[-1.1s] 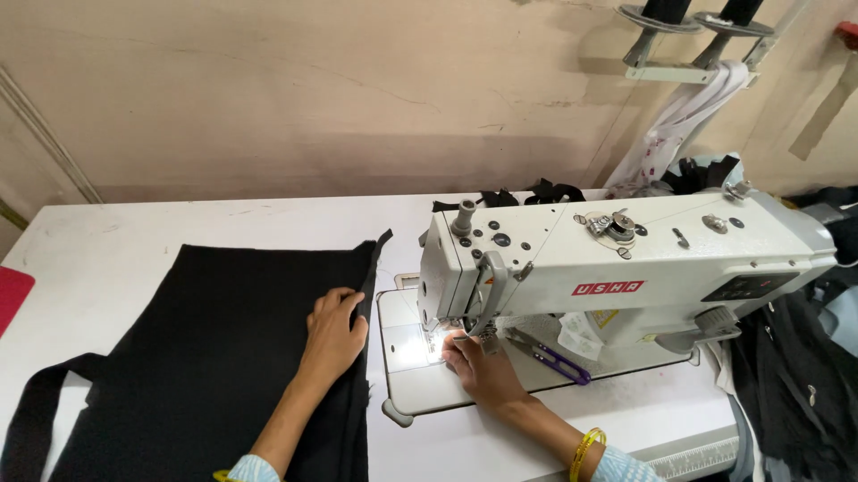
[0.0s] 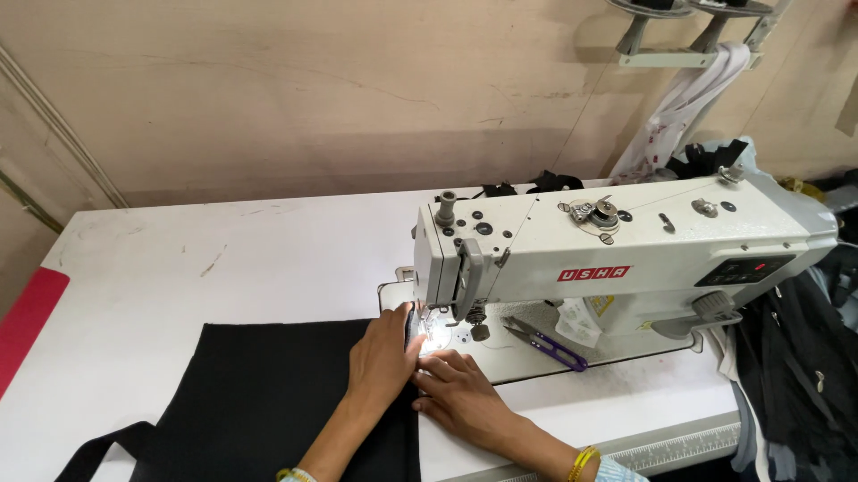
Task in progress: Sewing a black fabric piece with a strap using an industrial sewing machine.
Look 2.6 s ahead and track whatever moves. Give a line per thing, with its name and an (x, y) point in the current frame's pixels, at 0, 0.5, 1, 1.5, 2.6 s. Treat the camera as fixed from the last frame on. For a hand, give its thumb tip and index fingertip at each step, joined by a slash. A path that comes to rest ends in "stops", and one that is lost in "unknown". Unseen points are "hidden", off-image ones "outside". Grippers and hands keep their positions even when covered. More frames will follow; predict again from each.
black fabric piece with strap: (275, 415) (274, 415) (275, 423) (278, 422) (290, 452)
left hand: (423, 337)/(403, 308) (406, 333)/(405, 321) (403, 351)/(404, 322) (399, 344)/(404, 318) (414, 363)/(413, 346)
right hand: (417, 410)/(411, 378) (418, 410)/(413, 375) (422, 418)/(427, 397) (427, 418)/(431, 400) (433, 396)/(432, 378)

